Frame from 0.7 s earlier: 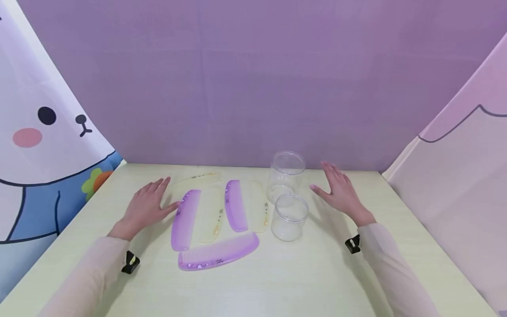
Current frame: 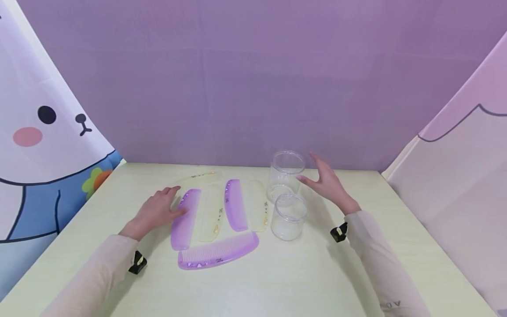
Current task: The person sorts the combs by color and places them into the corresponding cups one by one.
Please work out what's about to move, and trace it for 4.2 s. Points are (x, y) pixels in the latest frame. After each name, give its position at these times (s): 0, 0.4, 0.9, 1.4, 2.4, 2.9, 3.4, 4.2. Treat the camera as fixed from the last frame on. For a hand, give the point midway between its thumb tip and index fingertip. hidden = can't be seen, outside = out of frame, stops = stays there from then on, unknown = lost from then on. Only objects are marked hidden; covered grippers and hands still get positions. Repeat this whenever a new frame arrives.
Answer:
purple comb: (185, 219) (185, 219) (186, 219) (186, 221) (185, 219) (185, 210) (189, 197) (208, 164)
left hand: (180, 198) (186, 204) (188, 205) (189, 205) (183, 197) (182, 187) (186, 175) (200, 147)

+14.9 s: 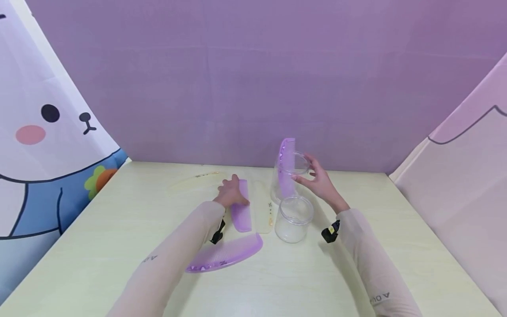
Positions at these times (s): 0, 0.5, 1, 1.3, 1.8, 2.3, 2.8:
purple comb: (241, 207) (240, 210) (238, 208) (237, 207) (238, 198) (242, 185) (247, 161)
left hand: (241, 193) (239, 195) (232, 191) (229, 189) (231, 181) (234, 169) (238, 149)

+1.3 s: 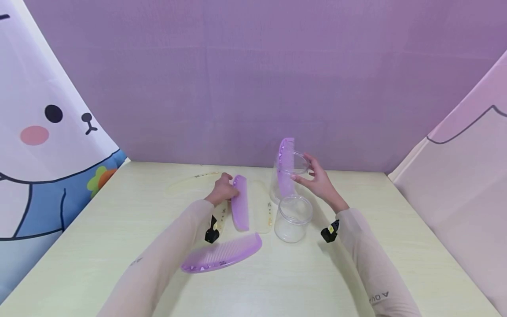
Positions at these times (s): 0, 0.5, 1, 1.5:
purple comb: (240, 203) (241, 195) (245, 182) (251, 159)
left hand: (232, 186) (234, 178) (237, 166) (242, 147)

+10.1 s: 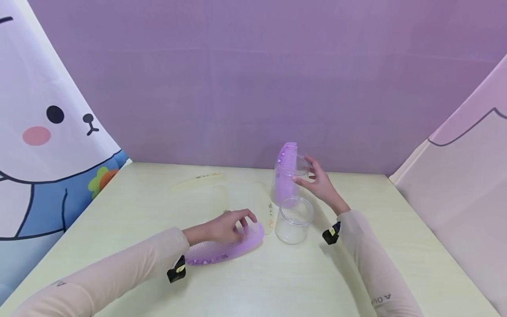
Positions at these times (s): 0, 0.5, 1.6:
purple comb: (226, 249) (228, 231) (252, 162)
left hand: (247, 230) (251, 210) (252, 140)

